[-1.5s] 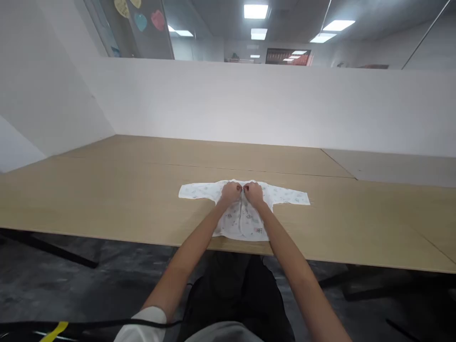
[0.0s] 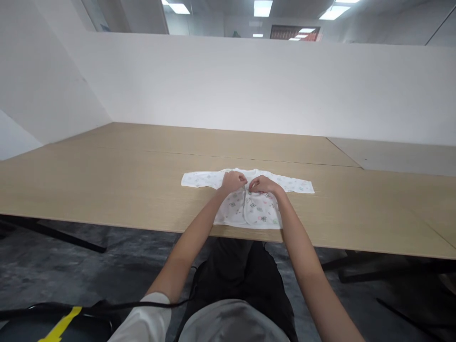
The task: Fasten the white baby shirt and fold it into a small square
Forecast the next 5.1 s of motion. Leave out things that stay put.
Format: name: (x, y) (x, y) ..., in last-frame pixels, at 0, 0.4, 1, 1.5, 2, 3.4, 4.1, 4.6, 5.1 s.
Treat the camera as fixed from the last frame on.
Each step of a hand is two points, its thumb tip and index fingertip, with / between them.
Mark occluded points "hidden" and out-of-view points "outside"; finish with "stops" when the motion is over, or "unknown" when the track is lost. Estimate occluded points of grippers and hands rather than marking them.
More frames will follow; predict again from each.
left hand: (245, 182)/(246, 182) (245, 187)/(245, 187) (245, 185)/(247, 187) (246, 182)/(248, 185) (247, 181)/(248, 184) (249, 179)/(249, 178) (246, 198)/(249, 186) (246, 196)/(245, 184) (245, 190)/(246, 183)
right hand: (251, 191)/(250, 190) (249, 191)/(247, 188) (250, 188)/(250, 190) (251, 186)/(254, 189) (250, 183)/(252, 185) (248, 184)/(251, 185) (248, 200)/(252, 200) (248, 198)/(251, 199) (251, 190)/(253, 188)

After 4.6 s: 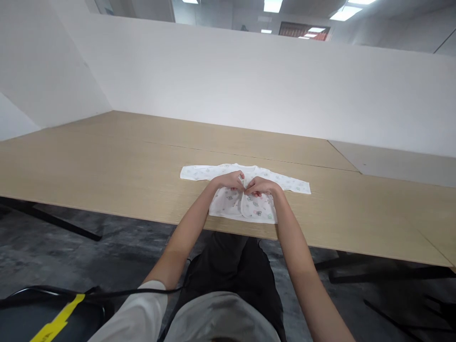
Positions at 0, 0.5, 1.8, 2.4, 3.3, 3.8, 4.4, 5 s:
left hand: (244, 193)/(244, 181) (243, 187)/(244, 180) (244, 173)/(246, 173) stops
right hand: (246, 195)/(249, 196) (249, 187)/(251, 186) (253, 176)/(248, 174) (251, 171)/(248, 174) (250, 175)/(249, 174) (247, 175)/(248, 175) (248, 174)/(249, 176) (249, 174)/(252, 177)

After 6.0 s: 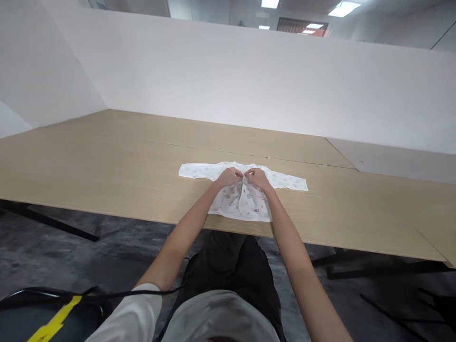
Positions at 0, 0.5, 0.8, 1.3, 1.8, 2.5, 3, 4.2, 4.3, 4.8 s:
left hand: (239, 179)/(244, 179) (242, 181)/(246, 181) (244, 178)/(246, 179) (244, 178)/(245, 177) (242, 177)/(244, 174) (238, 183)/(239, 182) (241, 195)/(244, 193) (241, 193)/(241, 188) stops
right hand: (246, 175)/(245, 176) (249, 180)/(246, 176) (249, 180)/(246, 176) (247, 178)/(245, 174) (246, 179)/(247, 175) (247, 182)/(243, 182) (241, 193)/(248, 195) (245, 192)/(253, 192) stops

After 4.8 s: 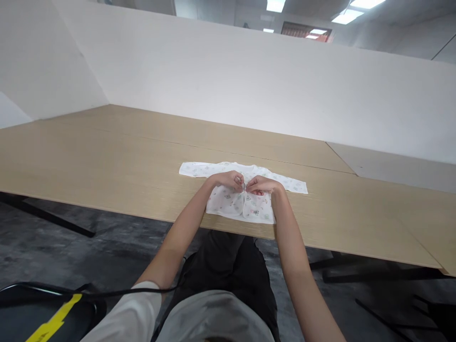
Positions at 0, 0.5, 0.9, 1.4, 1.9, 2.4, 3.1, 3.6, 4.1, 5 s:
white patterned baby shirt: (242, 192) (242, 192) (241, 192) (241, 192) (241, 193) (241, 191) (250, 142) (252, 177) (250, 178) (247, 178)
left hand: (242, 193)/(242, 187) (243, 191)/(245, 186) (241, 193)/(244, 189) (239, 197)/(240, 190) (238, 197)/(240, 189) (222, 169)/(220, 165) (209, 121)/(202, 124) (204, 177)/(202, 173) (197, 172)/(197, 174) (192, 164)/(188, 161)
right hand: (246, 192)/(252, 194) (243, 194)/(245, 194) (243, 196)/(244, 195) (243, 197)/(248, 194) (242, 195)/(245, 195) (273, 177)/(273, 173) (310, 140)/(315, 143) (297, 192)/(298, 193) (320, 201)/(314, 197) (247, 172)/(247, 168)

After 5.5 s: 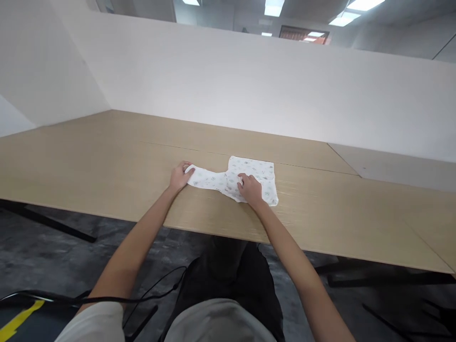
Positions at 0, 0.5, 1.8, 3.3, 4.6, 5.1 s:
left hand: (194, 169)/(192, 165) (198, 167)/(195, 162) (226, 182)/(231, 180) (227, 164)/(230, 158) (231, 174)/(230, 170) (231, 177)/(229, 173)
right hand: (240, 183)/(238, 177) (248, 169)/(245, 172) (286, 183)/(281, 179) (279, 178)/(277, 173) unknown

